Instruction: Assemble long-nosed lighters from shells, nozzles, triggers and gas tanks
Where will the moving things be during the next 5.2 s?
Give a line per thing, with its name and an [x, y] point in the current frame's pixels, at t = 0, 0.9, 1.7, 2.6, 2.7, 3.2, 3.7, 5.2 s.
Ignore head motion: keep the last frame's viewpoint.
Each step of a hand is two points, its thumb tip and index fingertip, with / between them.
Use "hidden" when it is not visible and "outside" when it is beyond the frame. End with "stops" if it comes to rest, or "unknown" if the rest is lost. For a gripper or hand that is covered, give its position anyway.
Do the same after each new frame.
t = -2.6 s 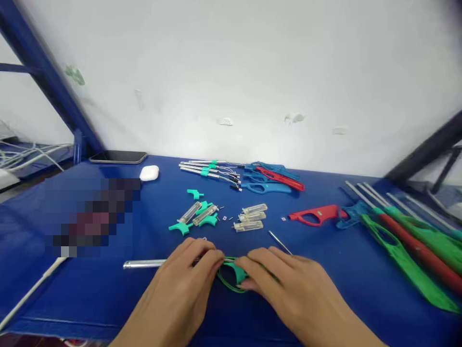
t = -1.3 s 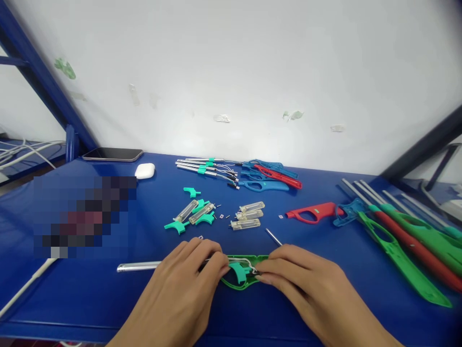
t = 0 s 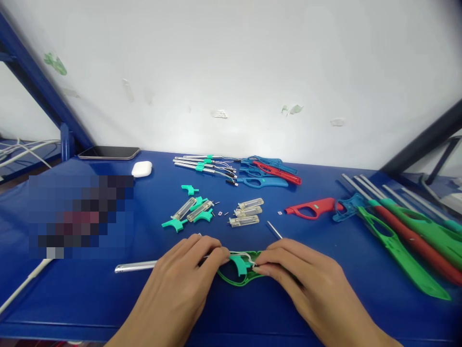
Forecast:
long metal nozzle with teal collar: [150, 265] [153, 265] [123, 265] [137, 250] [135, 253] [136, 254] [149, 259] [169, 252]
left hand: [202, 261]/[231, 260] [205, 265]/[232, 263] [199, 256]/[209, 262] [189, 255]/[212, 261] [186, 257]/[215, 260] [192, 260]/[212, 265] [199, 263]/[228, 265] unknown
right hand: [266, 263]/[257, 273] [267, 280]/[259, 278] [255, 282]/[241, 256] [254, 283]/[239, 259] [254, 283]/[240, 259] [256, 283]/[240, 259] [261, 279]/[245, 264] [259, 281]/[245, 259]

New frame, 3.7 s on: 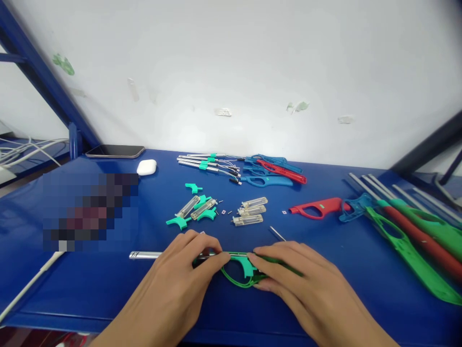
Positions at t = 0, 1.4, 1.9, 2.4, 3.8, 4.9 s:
green lighter shell half with trigger: [251, 270] [251, 264] [250, 264] [267, 268] stops
long metal nozzle with teal collar: [154, 255] [173, 249] [173, 249] [147, 256] [160, 290] [160, 290]
clear gas tank: [248, 220] [248, 220] [248, 220] [248, 220] [249, 228] [276, 237]
small metal clip: [202, 232] [202, 232] [202, 232] [202, 232] hidden [255, 236]
right hand: [265, 278]/[248, 262] [263, 280]/[249, 258] [260, 284]/[247, 256] [301, 258]/[285, 248] [255, 228]/[251, 223] [285, 242]/[271, 237]

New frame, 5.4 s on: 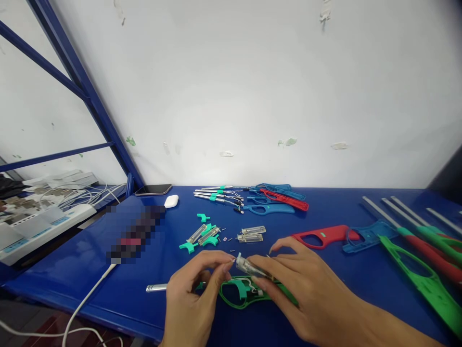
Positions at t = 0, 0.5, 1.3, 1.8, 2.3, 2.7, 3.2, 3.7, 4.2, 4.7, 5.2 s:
green lighter shell half with trigger: [254, 292] [254, 292] [254, 292] [254, 292] [262, 293] [261, 298] [261, 299] [259, 297] [260, 296] [260, 288] [261, 294]
long metal nozzle with teal collar: [161, 287] [161, 287] [161, 287] [161, 287] [180, 283] [181, 281] [181, 280] [181, 281] [181, 281] [179, 281] [178, 284]
clear gas tank: [251, 267] [250, 272] [243, 286] [256, 237] [261, 270] [258, 296] [261, 294] [263, 284] [264, 279] [264, 266] [262, 270]
small metal clip: [234, 259] [234, 263] [229, 278] hidden hidden hidden hidden hidden hidden hidden hidden
left hand: [227, 260]/[233, 265] [225, 262]/[226, 259] [215, 274]/[202, 316] [224, 262]/[226, 263] [234, 296]/[248, 279] [235, 293]/[244, 283] [234, 294]/[242, 286] [234, 294]/[243, 286] [240, 278]/[251, 276] [236, 272]/[246, 277] [240, 275]/[248, 280]
right hand: [261, 277]/[248, 273] [260, 281]/[251, 282] [266, 296]/[247, 300] [265, 250]/[259, 253] [261, 278]/[264, 282] [266, 279]/[261, 295] [265, 281]/[260, 292] [269, 275]/[259, 287] [265, 272]/[262, 283] [261, 270]/[269, 276] [259, 273]/[269, 278]

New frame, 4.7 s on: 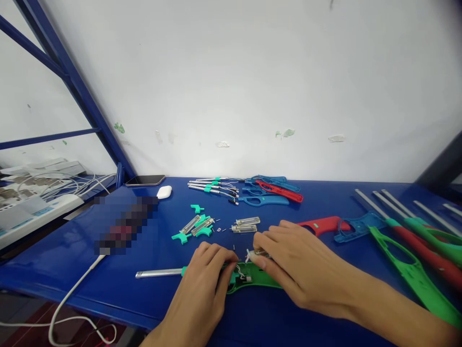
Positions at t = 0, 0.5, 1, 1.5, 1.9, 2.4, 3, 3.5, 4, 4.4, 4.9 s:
green lighter shell half with trigger: [253, 277] [253, 282] [253, 284] stops
clear gas tank: [257, 255] [255, 259] [254, 262] [253, 264] [252, 264] [253, 265] [253, 264] [255, 264] [256, 278] [257, 281] [259, 282]
left hand: [229, 262]/[239, 266] [233, 264]/[241, 269] [234, 264]/[241, 270] [233, 265]/[242, 271] [233, 264]/[242, 270] [232, 265]/[241, 272] [231, 264]/[239, 270] [232, 279]/[242, 259] [238, 290]/[247, 273] [240, 290]/[247, 281] [237, 289]/[247, 291]
right hand: [255, 260]/[262, 265] [252, 263]/[261, 267] [252, 266]/[260, 269] [251, 268]/[258, 271] [251, 267]/[255, 271] [252, 269]/[257, 273] [250, 268]/[259, 272] [253, 270]/[254, 268] [257, 281]/[261, 287] [273, 278]/[265, 289] [279, 277]/[265, 290]

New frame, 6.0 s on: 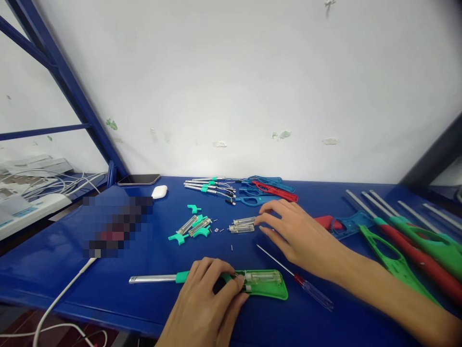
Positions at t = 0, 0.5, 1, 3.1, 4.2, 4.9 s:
green lighter shell half with trigger: [251, 284] [250, 285] [246, 282] [246, 282] [235, 294] [234, 289]
long metal nozzle with teal collar: [165, 279] [165, 279] [165, 278] hidden [137, 278] [136, 277]
green lighter cover shell: [401, 270] [401, 270] [401, 270] [408, 277] [240, 278] [231, 279]
left hand: [236, 290]/[245, 284] [239, 288]/[246, 278] [238, 289]/[240, 255] unknown
right hand: [266, 226]/[256, 227] [261, 235]/[250, 235] [262, 241]/[249, 243] [370, 245]/[378, 235] [266, 297]/[254, 260] [261, 298]/[248, 268]

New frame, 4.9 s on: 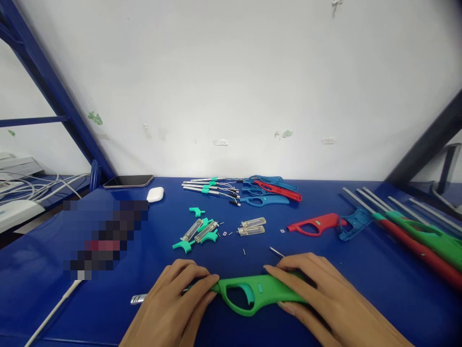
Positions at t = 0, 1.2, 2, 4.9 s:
green lighter shell half with trigger: [256, 299] [261, 299] [259, 302] [240, 297]
long metal nozzle with teal collar: [142, 298] [145, 299] [135, 299] [143, 326]
green lighter cover shell: [263, 291] [265, 290] [264, 293] [249, 289]
screwdriver with clear purple handle: [278, 253] [278, 253] [278, 253] [313, 268]
left hand: [210, 286]/[223, 277] [205, 291]/[224, 283] [202, 291]/[212, 286] [230, 300]/[231, 270]
right hand: [285, 305]/[266, 273] [283, 300]/[265, 271] [290, 309]/[267, 276] [311, 279]/[291, 263]

